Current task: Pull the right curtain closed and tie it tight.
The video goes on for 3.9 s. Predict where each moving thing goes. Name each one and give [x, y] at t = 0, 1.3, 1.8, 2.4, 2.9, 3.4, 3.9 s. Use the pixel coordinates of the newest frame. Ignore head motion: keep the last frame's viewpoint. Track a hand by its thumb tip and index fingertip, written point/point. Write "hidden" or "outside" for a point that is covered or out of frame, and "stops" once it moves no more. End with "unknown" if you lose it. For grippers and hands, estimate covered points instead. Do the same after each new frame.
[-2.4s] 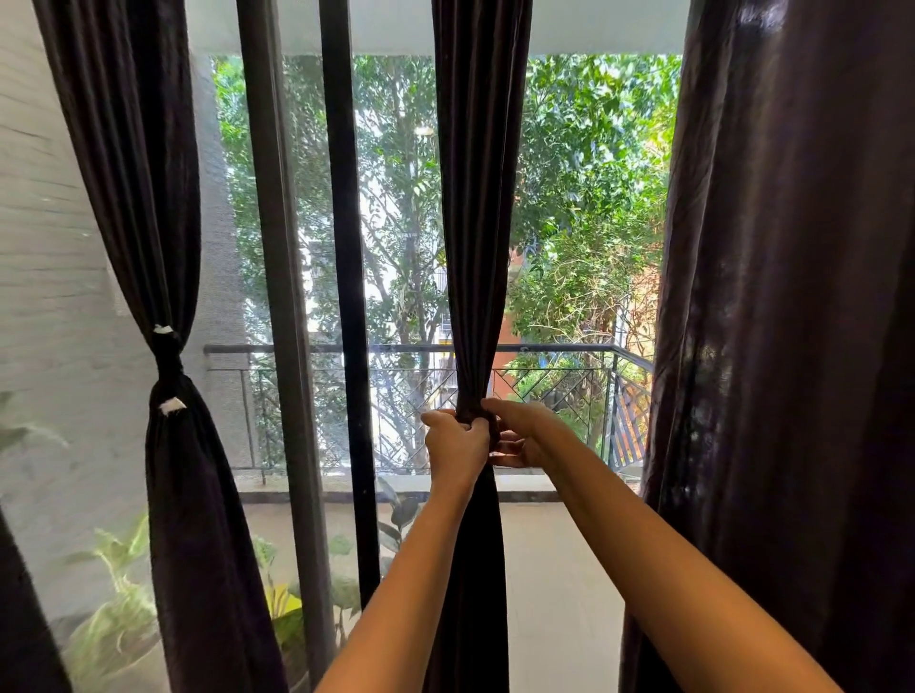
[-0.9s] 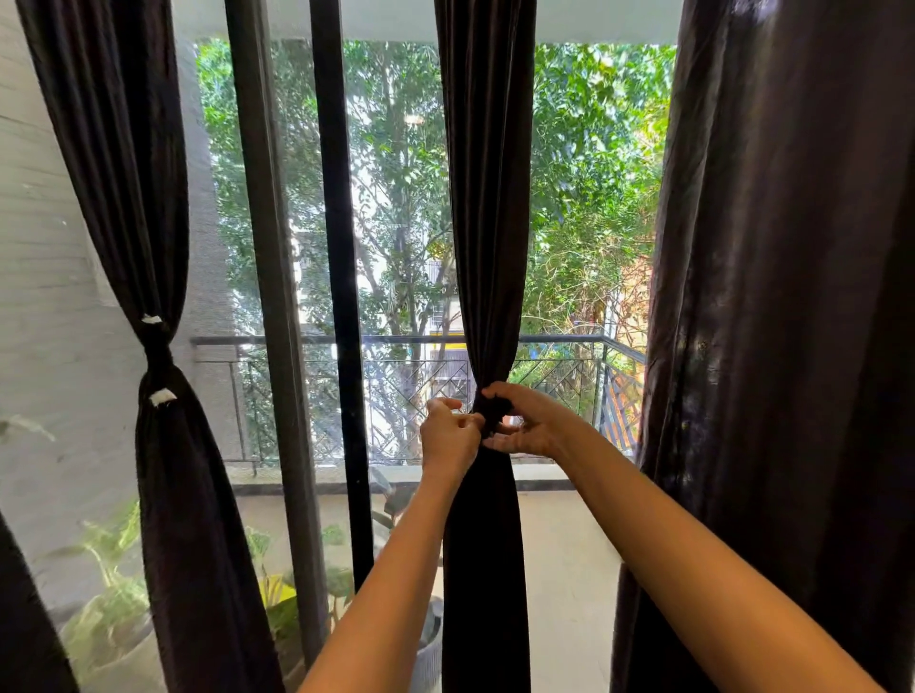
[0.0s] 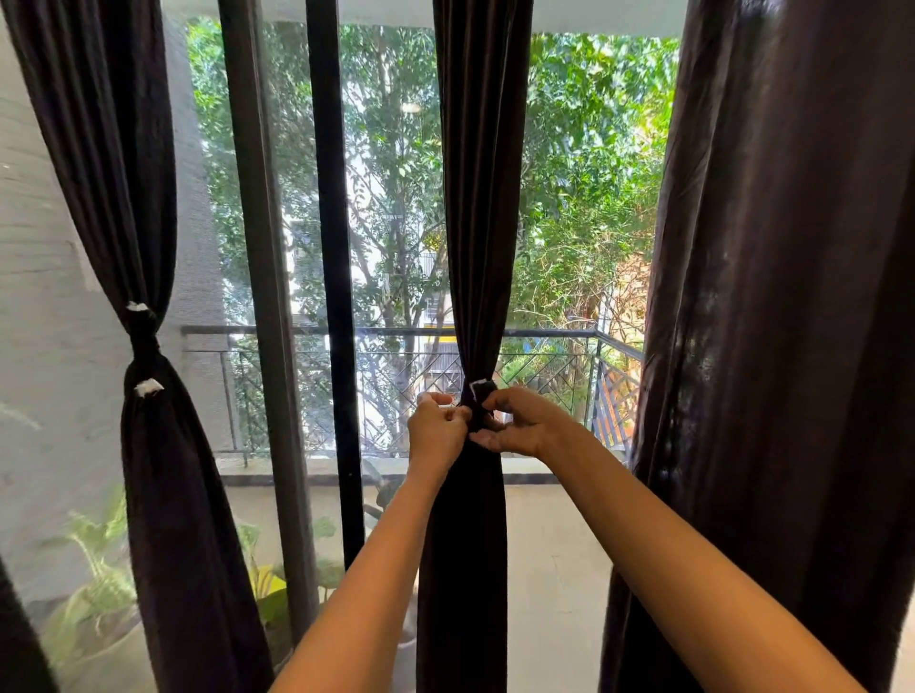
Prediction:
left hand: [463, 410]/[449, 401] [468, 417]/[468, 426] [467, 449]/[463, 465] [484, 442]/[476, 460] [507, 413]/[481, 386] [627, 353]/[594, 323] [728, 293]/[686, 263]
right hand: [480, 413]/[477, 406] [497, 395]/[488, 396] [477, 350]/[484, 347] [504, 357]/[495, 362] [597, 347]/[564, 386] [736, 289]/[732, 330] [910, 234]/outside

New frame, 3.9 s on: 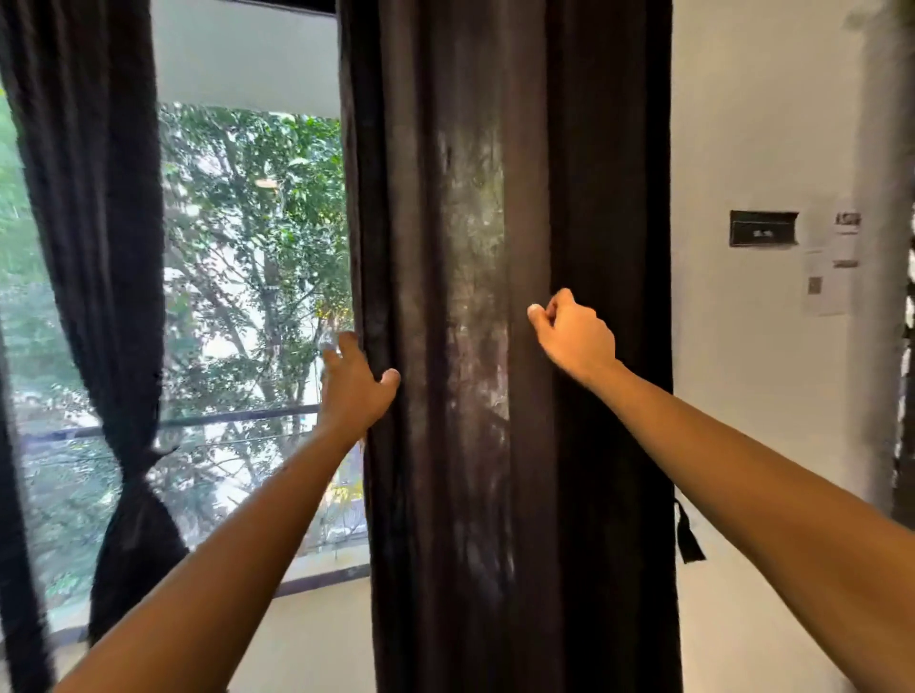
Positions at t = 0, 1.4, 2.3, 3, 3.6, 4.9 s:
dark brown curtain: [515, 372] [572, 223] [616, 209] [573, 217] [568, 233] [563, 301]
left hand: [392, 374]/[352, 344] [515, 176]/[508, 171] [616, 174]/[614, 173] [551, 185]/[551, 190] [548, 243]/[560, 245] [549, 366]/[558, 363]
right hand: [536, 305]/[555, 317] [641, 179]/[639, 169] [628, 171]/[623, 149] [560, 162]/[569, 154] [588, 255]/[586, 250] [595, 366]/[592, 366]

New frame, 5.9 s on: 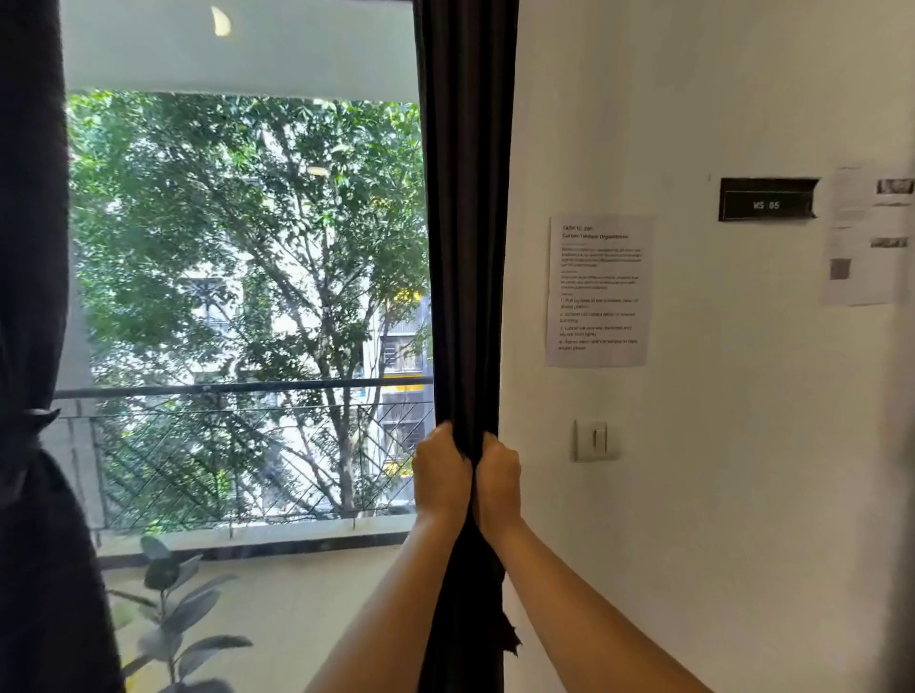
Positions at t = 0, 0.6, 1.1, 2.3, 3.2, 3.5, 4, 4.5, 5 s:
dark brown curtain: [467, 350] [505, 373] [504, 413] [485, 417] [488, 411] [490, 410] [495, 419] stops
left hand: [450, 446]/[464, 449] [499, 565]/[524, 562] [497, 628]/[515, 657] [511, 667]/[496, 605] [497, 668]/[514, 641] [512, 664]/[508, 631] [494, 636]/[501, 651] [499, 645]/[519, 653] [506, 660]/[518, 638]
right hand: [475, 441]/[458, 451] [538, 549]/[527, 541] [545, 606]/[533, 598] [497, 642]/[492, 625] [496, 687]/[487, 649] outside/[489, 660] outside/[490, 663] [524, 672]/[521, 614] [528, 637]/[514, 641]

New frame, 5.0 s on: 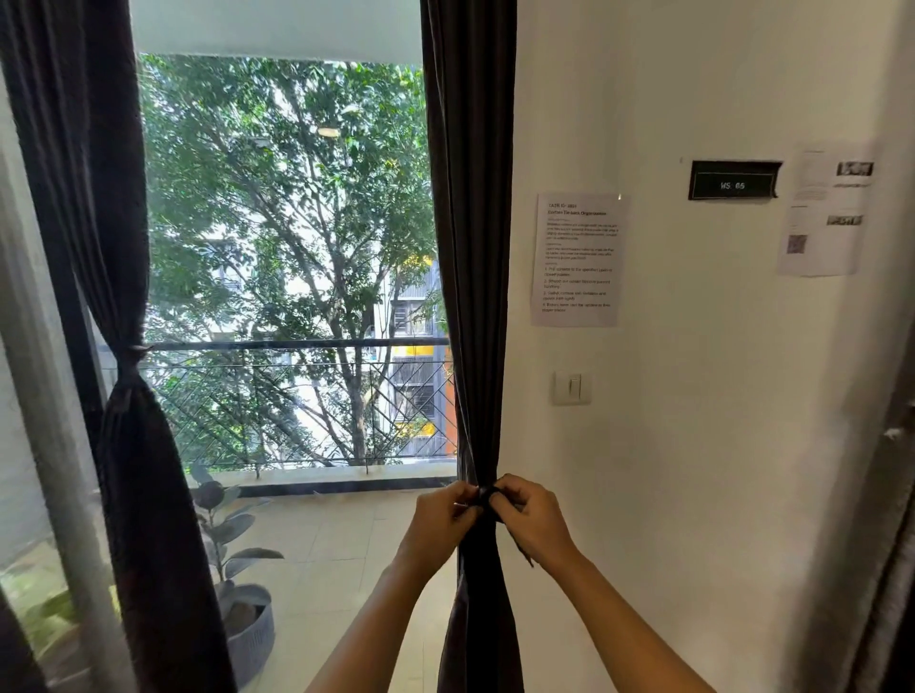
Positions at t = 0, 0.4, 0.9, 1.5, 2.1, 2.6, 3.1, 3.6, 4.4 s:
left hand: [477, 511]/[486, 498] [458, 488]/[472, 495] [466, 478]/[462, 493] [458, 483]/[455, 462] [456, 476]/[468, 472] [451, 471]/[459, 458] [455, 473]/[469, 464] [448, 472]/[450, 464] [455, 470]/[458, 480]
right hand: [492, 496]/[483, 499] [508, 491]/[491, 483] [475, 486]/[476, 489] [475, 475]/[477, 455] [477, 478]/[470, 477] [477, 472]/[468, 463] [481, 476]/[472, 475] [478, 472]/[471, 461] [477, 473]/[474, 457]

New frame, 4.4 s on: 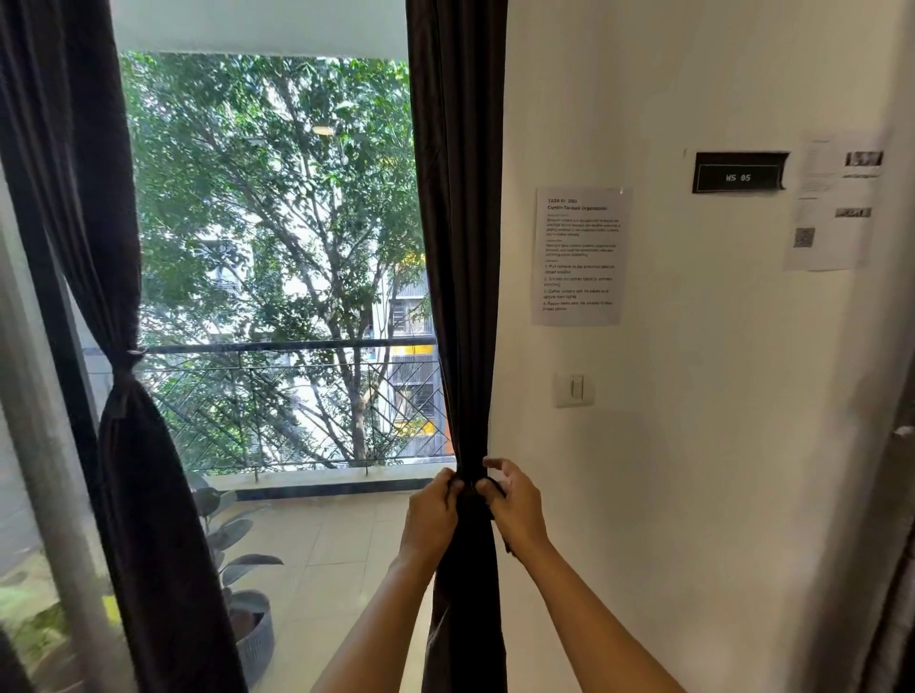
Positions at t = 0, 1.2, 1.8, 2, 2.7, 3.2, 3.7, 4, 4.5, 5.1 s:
dark brown curtain: [466, 353] [468, 357] [471, 355] [467, 353] [494, 348] [486, 349] [471, 353] [460, 354] [450, 353] [446, 358]
left hand: [455, 480]/[458, 491] [457, 484]/[458, 490] [466, 487]/[457, 480] [461, 485]/[449, 483] [480, 468]/[483, 471] [470, 466]/[473, 464] [461, 474]/[454, 478] [448, 491]/[449, 494] [436, 490]/[437, 488] [426, 537]/[425, 537]
right hand: [478, 483]/[475, 466] [488, 482]/[472, 479] [444, 516]/[475, 472] [451, 516]/[474, 478] [487, 447]/[490, 443] [490, 478]/[494, 462] [469, 483]/[473, 500] [458, 491]/[456, 501] [432, 482]/[443, 439] [434, 455]/[434, 451]

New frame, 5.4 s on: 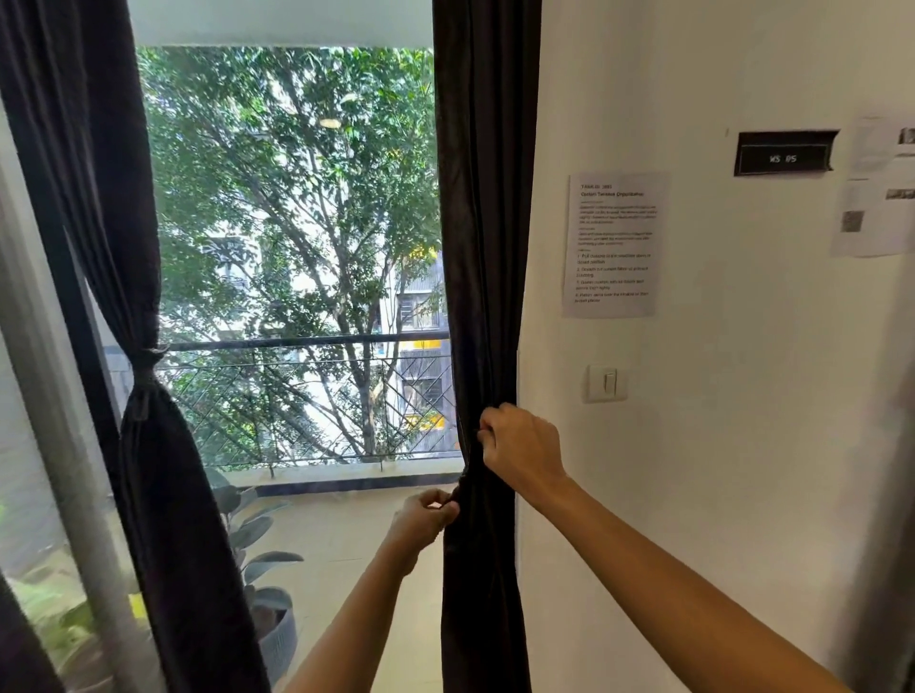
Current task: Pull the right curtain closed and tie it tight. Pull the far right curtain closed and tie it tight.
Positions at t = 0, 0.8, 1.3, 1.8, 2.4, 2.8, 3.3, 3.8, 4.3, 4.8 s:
left hand: [455, 507]/[454, 512] [479, 508]/[482, 515] [482, 483]/[476, 475] [532, 465]/[527, 462] [737, 433]/[731, 428] [878, 425]/[870, 421] outside outside outside outside
right hand: [483, 430]/[488, 431] [482, 421]/[490, 423] [473, 445]/[478, 446] [544, 448]/[541, 446] [772, 438]/[766, 437] outside outside outside outside outside

